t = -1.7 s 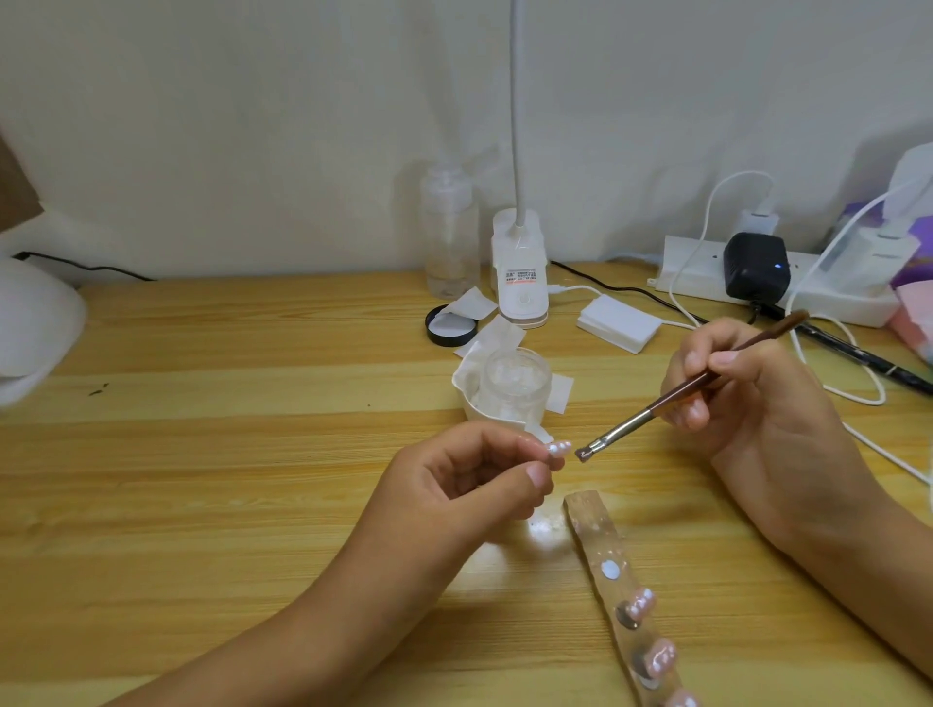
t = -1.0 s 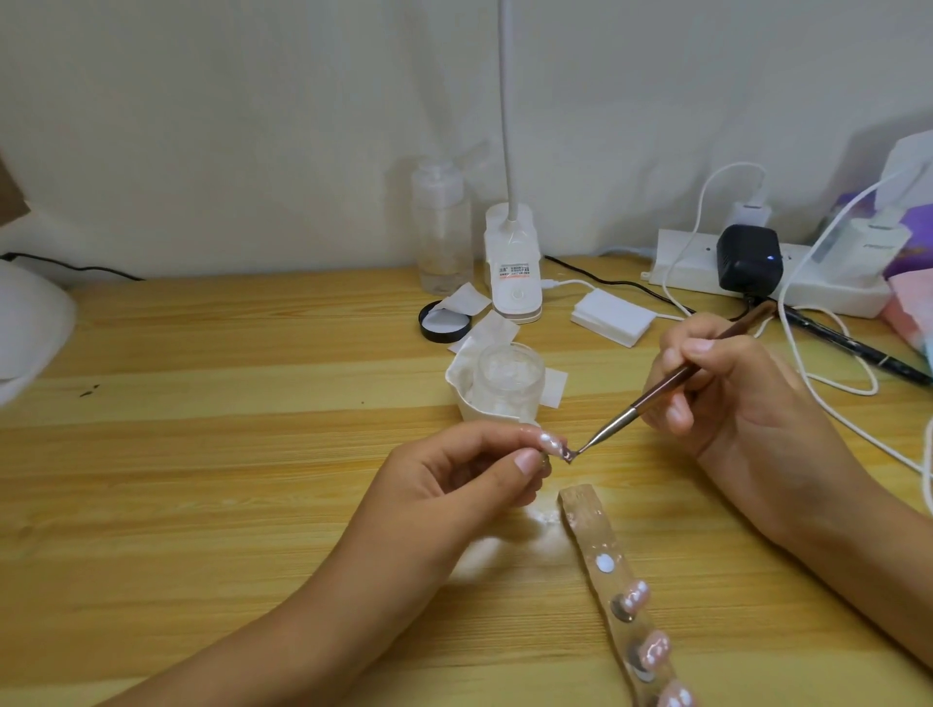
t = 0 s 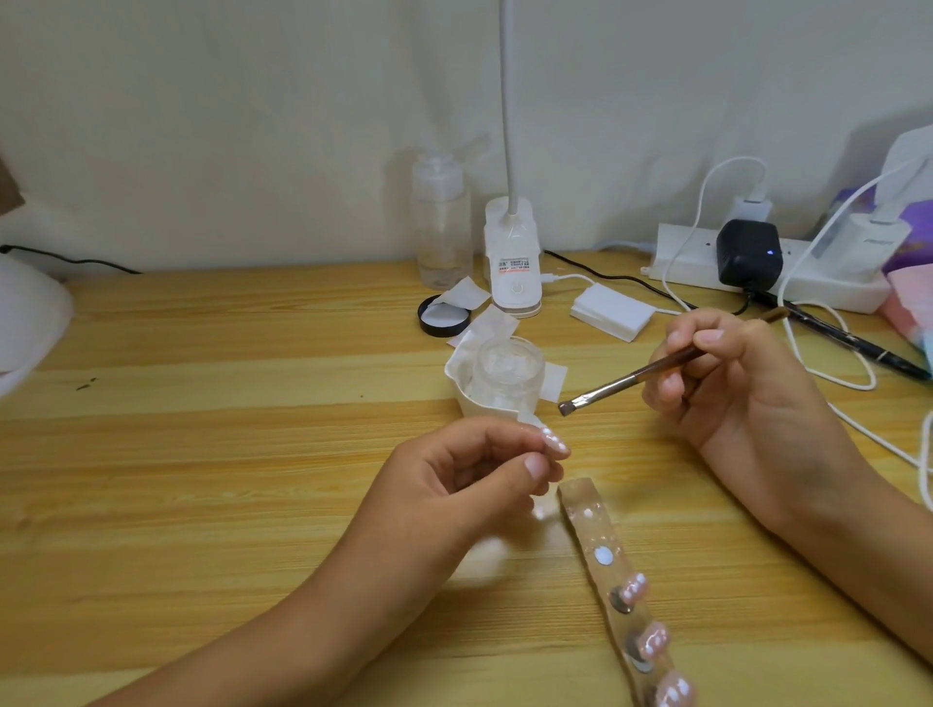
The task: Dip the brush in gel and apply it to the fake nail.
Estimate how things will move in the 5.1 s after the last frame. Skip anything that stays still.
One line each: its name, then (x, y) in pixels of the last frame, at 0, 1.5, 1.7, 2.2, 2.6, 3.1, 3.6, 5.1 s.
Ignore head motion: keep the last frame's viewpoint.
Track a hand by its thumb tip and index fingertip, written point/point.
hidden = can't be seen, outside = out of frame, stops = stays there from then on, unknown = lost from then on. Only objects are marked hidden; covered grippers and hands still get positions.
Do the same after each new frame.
brown-handled nail brush: (674, 360) (673, 371) (662, 378) (682, 349) (682, 350) (678, 352) (689, 354) (676, 371)
pink fake nail on metal stand: (553, 442) (544, 440) (548, 442) (606, 524) (609, 536) stops
pink fake nail on metal stand: (630, 590) (630, 590) (630, 590) (630, 590) (630, 590) (638, 603) (554, 446) (554, 456)
left hand: (545, 467)/(573, 455) (553, 475)/(559, 458) (555, 478)/(560, 465) (614, 547)/(607, 533) (607, 574)/(599, 555) (629, 577)/(622, 583) (566, 474)/(560, 456) (553, 484)/(549, 481)
right hand: (689, 340)/(679, 353) (688, 345)/(673, 362) (677, 353)/(668, 371) (693, 328)/(687, 340) (693, 328)/(687, 340) (689, 329)/(683, 341) (703, 331)/(694, 346) (684, 346)/(676, 363)

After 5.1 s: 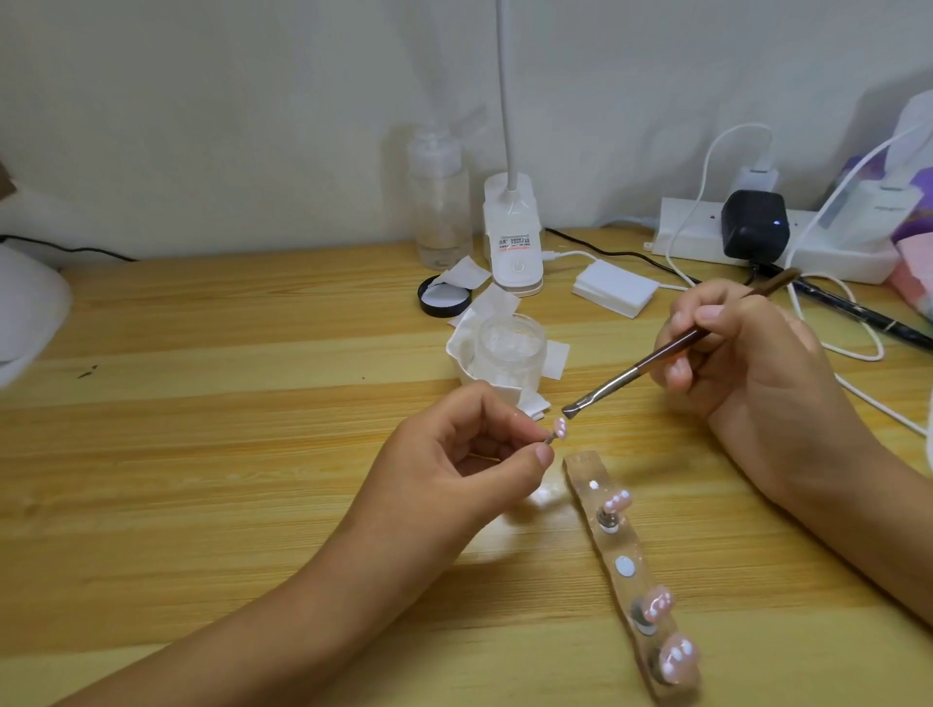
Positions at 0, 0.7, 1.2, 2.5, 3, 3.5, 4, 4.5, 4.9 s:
brown-handled nail brush: (681, 343) (674, 345) (695, 321) (737, 288) (738, 294) (686, 354) (705, 338) (690, 354) (713, 318)
pink fake nail on metal stand: (558, 429) (546, 418) (564, 437) (691, 583) stops
pink fake nail on metal stand: (655, 605) (655, 605) (655, 605) (684, 596) (616, 508) (559, 437) (560, 431) (559, 443) (618, 504)
left hand: (557, 458)/(554, 454) (557, 459)/(544, 450) (585, 470)/(561, 460) (697, 629)/(684, 610) (633, 543)/(641, 523) (560, 456)/(560, 448) (553, 451)/(556, 453) (564, 458)/(564, 460) (637, 537)/(617, 524)
right hand: (689, 317)/(681, 334) (680, 327)/(671, 339) (705, 301)/(703, 312) (721, 284)/(702, 274) (747, 275)/(729, 278) (699, 337)/(683, 343) (713, 323)/(700, 327) (699, 336)/(684, 343) (711, 299)/(716, 306)

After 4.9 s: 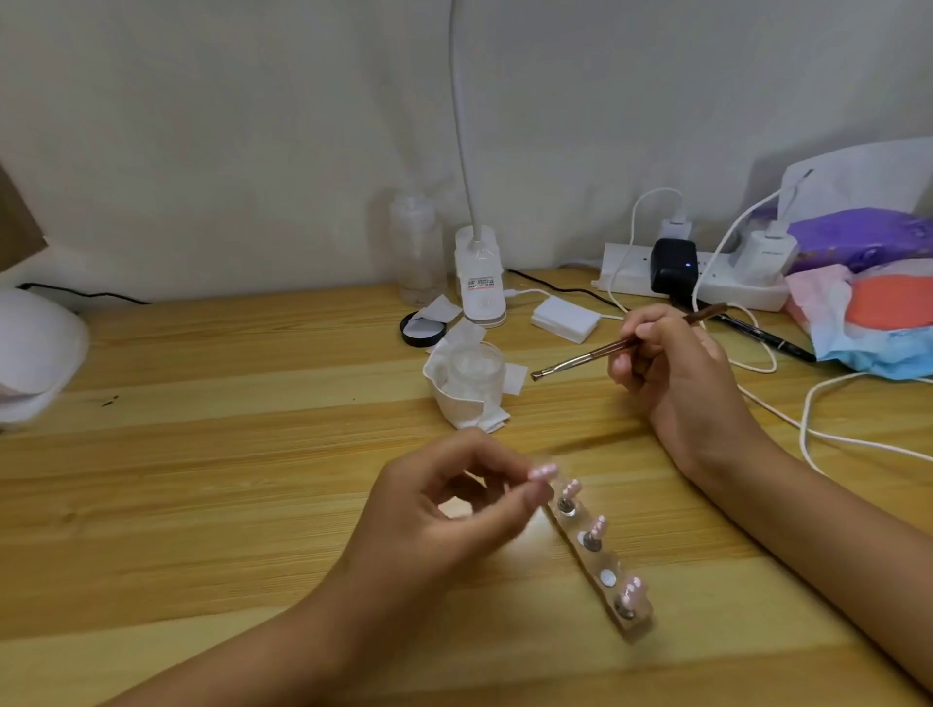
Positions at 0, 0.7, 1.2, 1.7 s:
brown-handled nail brush: (628, 341) (632, 338) (629, 336) (615, 360)
pink fake nail on metal stand: (542, 474) (616, 566) (628, 574) (628, 574)
large pink fake nail on metal stand: (630, 596) (630, 596) (650, 602) (543, 463)
left hand: (554, 495)/(542, 489) (607, 580)/(605, 577) (659, 616)/(645, 629) (536, 484)/(540, 480)
right hand: (629, 327)/(627, 332) (631, 322)/(630, 328) (629, 320)/(628, 325) (621, 311)/(601, 346)

